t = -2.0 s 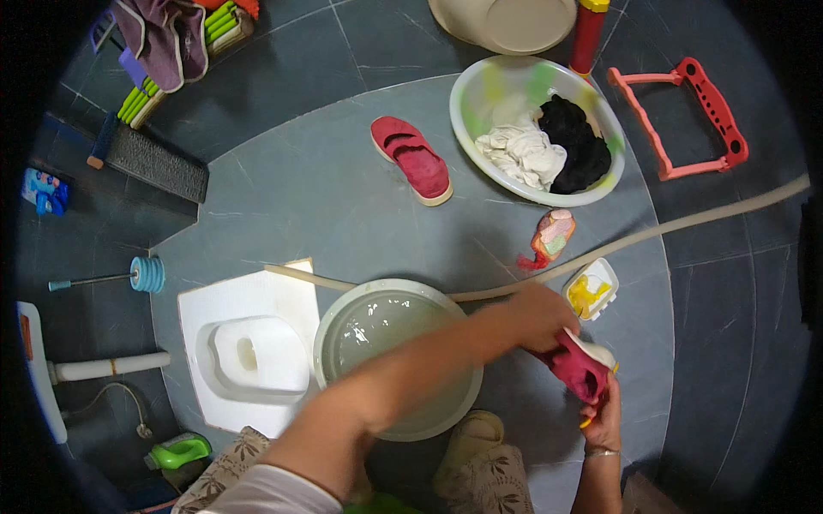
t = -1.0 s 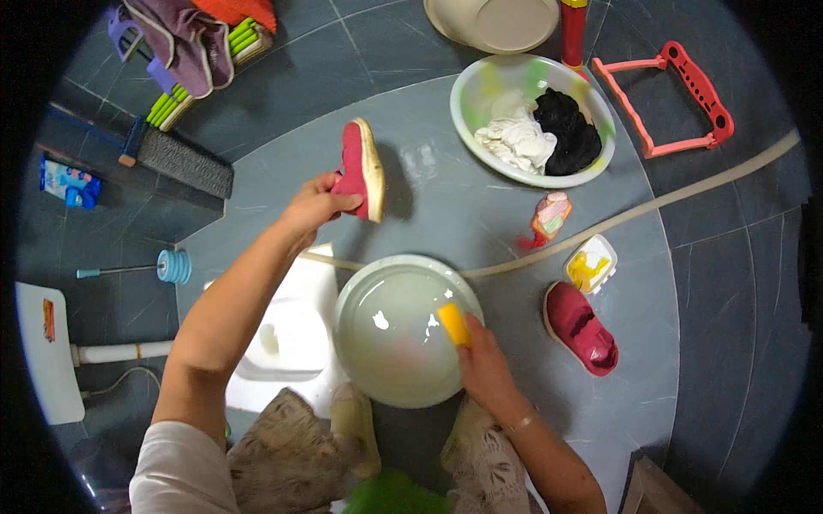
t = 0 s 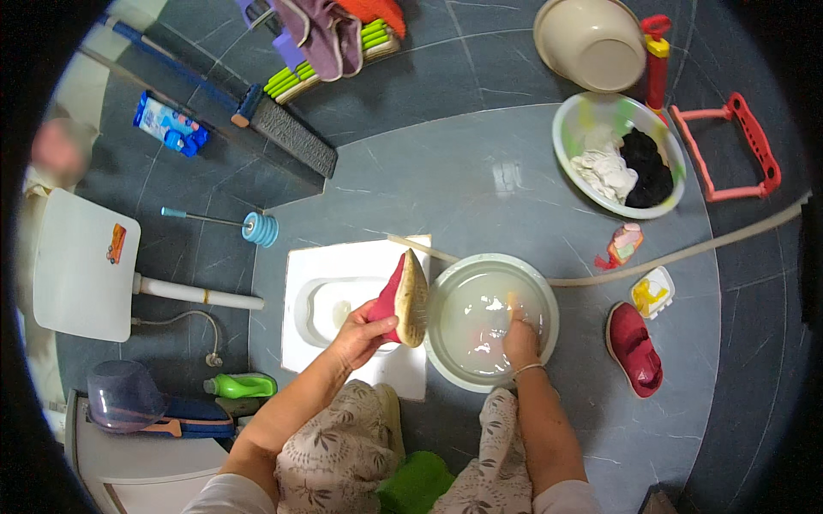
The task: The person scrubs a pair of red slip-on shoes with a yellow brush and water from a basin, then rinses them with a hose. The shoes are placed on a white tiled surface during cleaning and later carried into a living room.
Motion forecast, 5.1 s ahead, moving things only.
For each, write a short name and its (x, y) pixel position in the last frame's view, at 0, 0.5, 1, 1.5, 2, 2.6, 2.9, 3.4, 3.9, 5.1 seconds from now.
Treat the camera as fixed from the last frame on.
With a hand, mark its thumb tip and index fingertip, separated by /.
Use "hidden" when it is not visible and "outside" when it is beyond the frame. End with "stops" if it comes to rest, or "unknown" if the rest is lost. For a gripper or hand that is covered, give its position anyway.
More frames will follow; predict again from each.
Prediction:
red slip-on shoe: (403, 298) (366, 267) (348, 259) (374, 276) (393, 279) (393, 299) (403, 300) (408, 301) (395, 333) (384, 334)
yellow scrub brush: (514, 306) (403, 295) (380, 283) (527, 311) (393, 290) (407, 253) (440, 244) (439, 343) (514, 313) (403, 283)
left hand: (395, 319)/(396, 299) (395, 292)/(393, 275) (390, 305)/(388, 286) (395, 313)/(391, 286) (403, 335)/(405, 305) (398, 341)/(404, 311) (402, 357)/(411, 320) (386, 306)/(371, 281) (392, 299)/(390, 290) (397, 302)/(388, 278)
right hand: (513, 329)/(517, 310) (413, 319)/(411, 285) (392, 300)/(381, 271) (527, 325)/(533, 300) (408, 307)/(400, 282) (415, 280)/(411, 253) (431, 269)/(448, 243) (418, 308)/(440, 283) (510, 325)/(519, 305) (415, 302)/(415, 276)

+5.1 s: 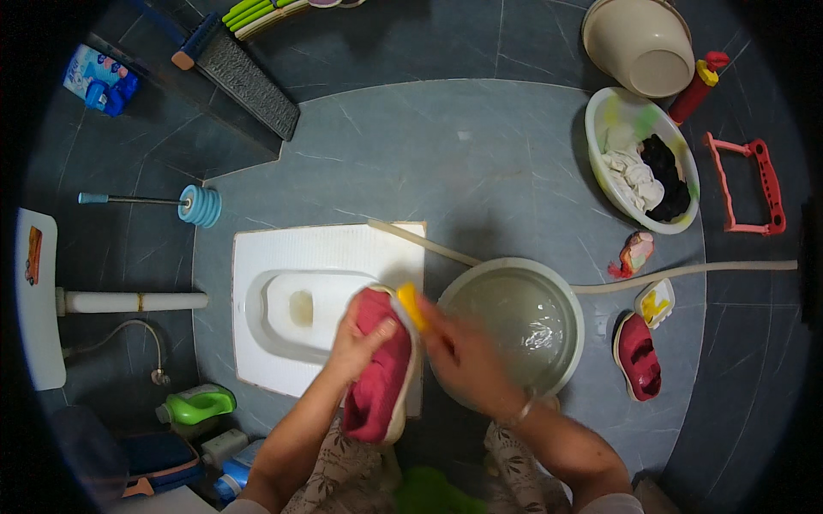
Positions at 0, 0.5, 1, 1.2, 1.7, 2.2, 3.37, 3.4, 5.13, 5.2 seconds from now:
red slip-on shoe: (381, 368) (395, 358) (387, 362) (392, 369) (370, 340) (404, 339) (342, 283) (344, 283) (363, 294) (371, 293)
yellow scrub brush: (410, 306) (503, 315) (437, 332) (408, 312) (527, 322) (444, 305) (422, 342) (422, 340) (378, 354) (373, 346)
left hand: (393, 324)/(374, 288) (401, 343)/(389, 285) (412, 342)/(399, 321) (412, 349)/(403, 321) (383, 323)/(359, 290) (417, 347)/(413, 310) (371, 314)/(374, 301) (373, 315)/(375, 302) (363, 320)/(396, 309) (366, 319)/(402, 312)
right hand: (430, 333)/(427, 297) (508, 335)/(515, 309) (452, 353)/(447, 320) (431, 338)/(425, 303) (515, 337)/(524, 310) (429, 345)/(445, 310) (436, 366)/(439, 327) (430, 368)/(431, 327) (427, 366)/(419, 328) (397, 374)/(384, 336)

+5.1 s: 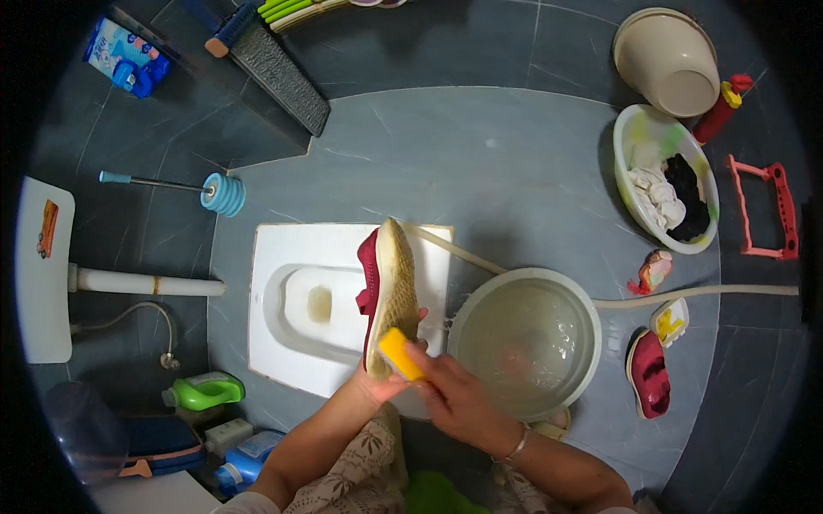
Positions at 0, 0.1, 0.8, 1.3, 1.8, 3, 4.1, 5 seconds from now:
red slip-on shoe: (388, 294) (396, 294) (374, 302) (377, 304) (386, 322) (448, 345) (399, 346) (410, 353)
yellow scrub brush: (401, 355) (399, 347) (524, 332) (378, 357) (417, 309) (495, 272) (530, 312) (422, 302)
left hand: (387, 320)/(420, 311) (390, 320)/(426, 315) (384, 331)/(417, 319) (386, 314)/(417, 311) (388, 329)/(428, 337) (425, 375)/(431, 340) (411, 337)/(397, 293) (421, 372)/(429, 328)
right hand: (449, 370)/(444, 332) (420, 376)/(412, 337) (518, 355)/(530, 325) (407, 379)/(394, 343) (437, 331)/(434, 299) (475, 304)/(493, 265) (527, 341)/(530, 319) (447, 339)/(436, 306)

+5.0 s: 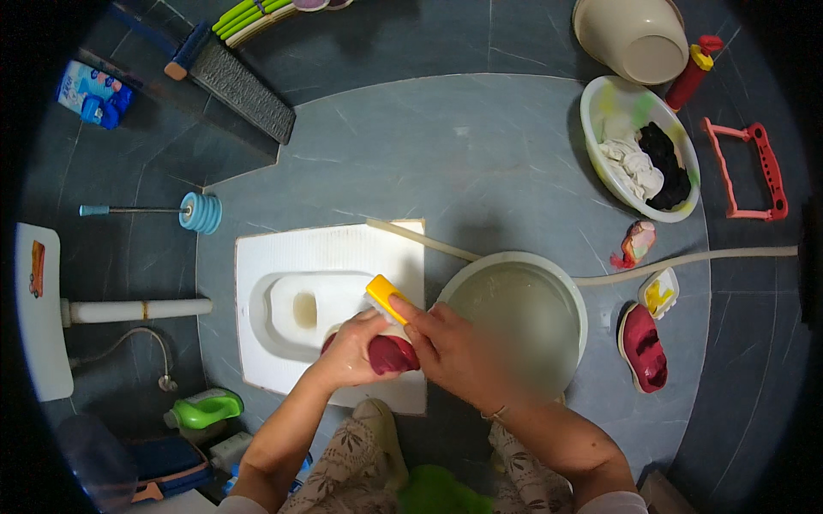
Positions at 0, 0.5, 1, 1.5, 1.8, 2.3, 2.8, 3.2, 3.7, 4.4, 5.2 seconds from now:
red slip-on shoe: (386, 351) (375, 334) (363, 340) (447, 329) (508, 337) (500, 336) (399, 341) (384, 357) (380, 338) (391, 340) (374, 304)
yellow scrub brush: (387, 299) (521, 308) (394, 323) (509, 311) (572, 322) (541, 316) (483, 301) (385, 279) (535, 318) (427, 289) (427, 319)
left hand: (400, 369)/(402, 324) (348, 302)/(343, 270) (326, 279)/(357, 276) (385, 291)/(416, 282) (475, 314)/(477, 307) (476, 316)/(469, 311) (356, 293)/(387, 290) (366, 296)/(389, 297) (396, 349)/(378, 296) (412, 344)/(413, 303) (371, 318)/(397, 308)
right hand: (417, 334)/(401, 302) (520, 329)/(528, 302) (415, 351)/(403, 320) (510, 343)/(522, 307) (563, 350)/(581, 316) (548, 342)/(556, 319) (492, 327)/(490, 296) (409, 312)/(397, 275) (536, 337)/(541, 312) (417, 312)/(429, 278) (412, 350)/(430, 303)

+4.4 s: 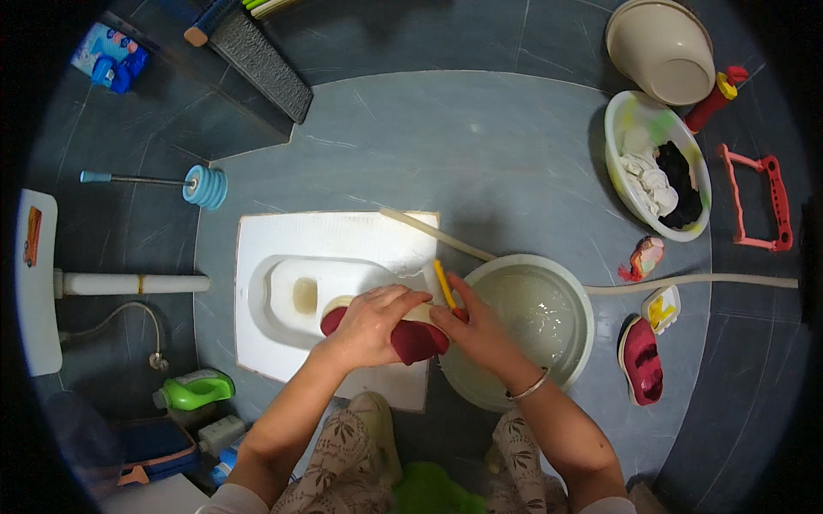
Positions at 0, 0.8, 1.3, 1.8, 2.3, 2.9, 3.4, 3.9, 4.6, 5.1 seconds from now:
red slip-on shoe: (401, 334) (385, 296) (365, 292) (378, 291) (362, 277) (404, 330) (378, 309) (389, 318) (383, 295) (421, 269)
yellow scrub brush: (442, 285) (438, 315) (517, 315) (410, 286) (387, 323) (459, 250) (497, 306) (413, 288) (537, 319) (545, 318)
left hand: (423, 340)/(428, 298) (380, 309)/(408, 301) (358, 304)/(377, 295) (389, 307)/(386, 288) (367, 301)/(377, 289) (386, 325)/(420, 334) (374, 307)/(407, 316) (385, 306)/(419, 325) (383, 315)/(385, 304) (410, 314)/(388, 293)
right hand: (432, 308)/(444, 274) (422, 346)/(442, 300) (517, 331)/(523, 304) (422, 315)/(422, 277) (408, 351)/(402, 311) (462, 280)/(468, 242) (499, 329)/(504, 303) (433, 320)/(427, 286) (539, 335)/(551, 307) (550, 339)/(553, 317)

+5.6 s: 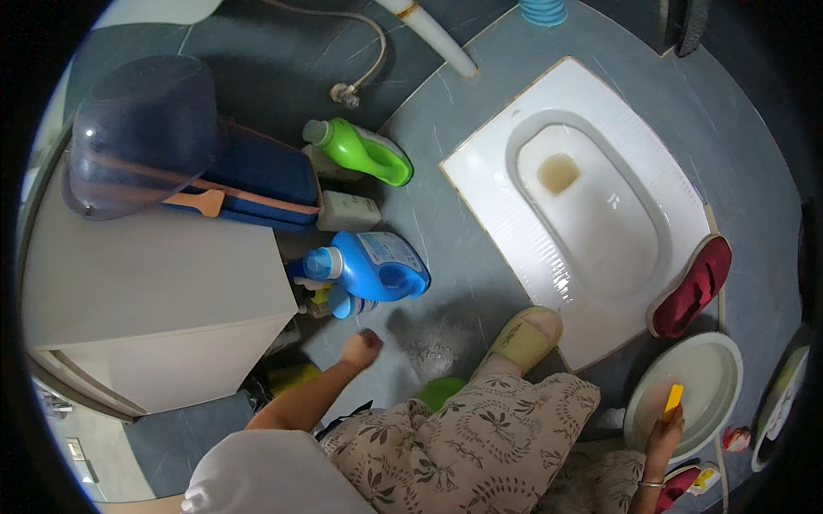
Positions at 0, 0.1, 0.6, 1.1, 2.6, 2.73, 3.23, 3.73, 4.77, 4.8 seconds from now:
red slip-on shoe: (692, 287) (692, 287) (692, 287) (692, 287) (692, 287) (692, 287) (692, 287) (692, 287) (672, 245) (673, 244)
yellow scrub brush: (673, 401) (673, 409) (681, 417) (681, 431) (656, 485) (647, 494) outside outside outside outside
white jar with blue label: (356, 305) (356, 305) (368, 321) (546, 317) (653, 485) (658, 486) (646, 512) stops
blue jar lid: (339, 302) (339, 302) (348, 318) (513, 303) (643, 486) (647, 499) (581, 512) (608, 513) stops
left hand: (382, 343)/(373, 336) (357, 314)/(342, 320) (357, 318)/(341, 310) (496, 317)/(525, 253) (624, 477)/(658, 465) (623, 483)/(659, 470) (612, 492)/(647, 483) (698, 403)/(710, 394) (647, 254)/(644, 254) (649, 252)/(646, 254)
right hand: (662, 425)/(679, 404) (664, 431)/(680, 409) (664, 433)/(685, 420) (666, 436)/(675, 433) (635, 486)/(660, 497) (629, 496)/(659, 505) outside outside outside outside

